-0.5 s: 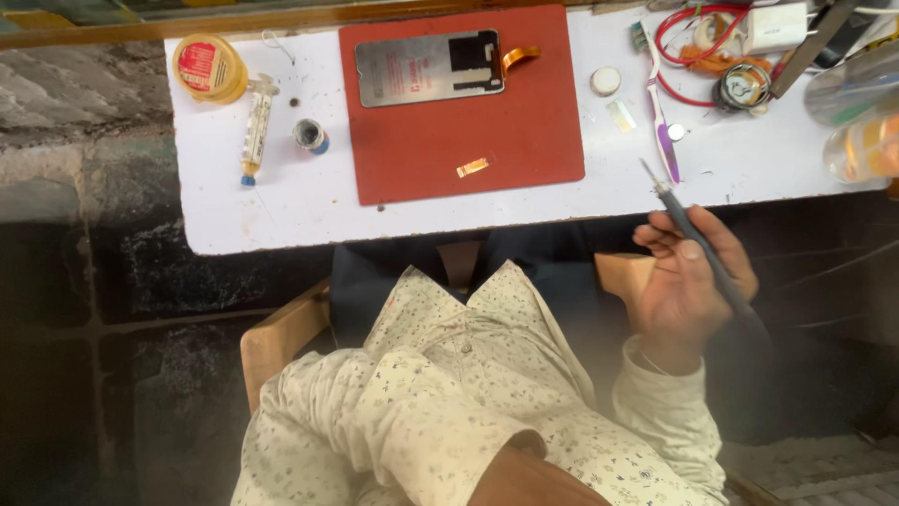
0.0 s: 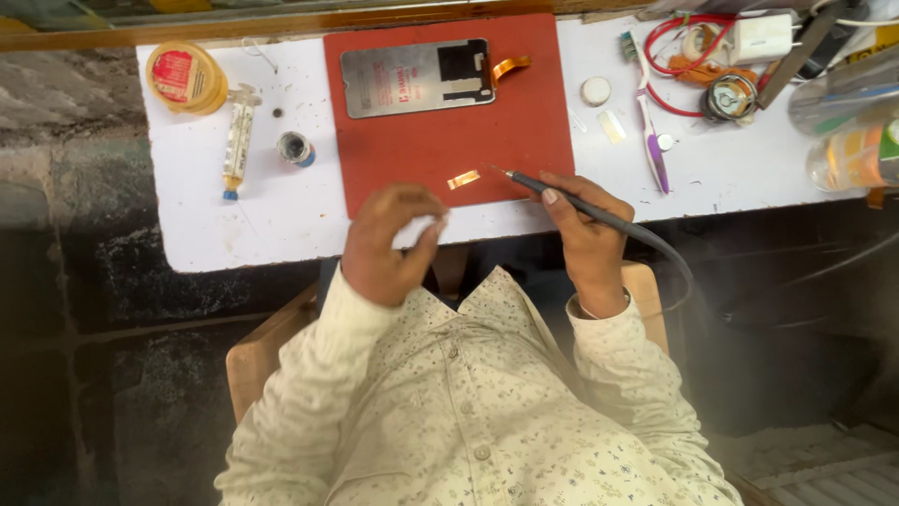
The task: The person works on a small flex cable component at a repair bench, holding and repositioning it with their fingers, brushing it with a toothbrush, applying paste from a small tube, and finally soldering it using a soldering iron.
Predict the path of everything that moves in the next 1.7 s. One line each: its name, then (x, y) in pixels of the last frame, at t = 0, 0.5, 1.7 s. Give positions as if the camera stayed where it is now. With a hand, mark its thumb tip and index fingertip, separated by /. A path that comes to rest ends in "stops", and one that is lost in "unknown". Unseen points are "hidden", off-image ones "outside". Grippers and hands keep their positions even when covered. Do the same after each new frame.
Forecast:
left hand: (440, 229)/(440, 216) (456, 195)/(453, 184) (456, 189)/(450, 182)
right hand: (547, 192)/(545, 174) (529, 200)/(530, 177) (553, 181)/(561, 167)

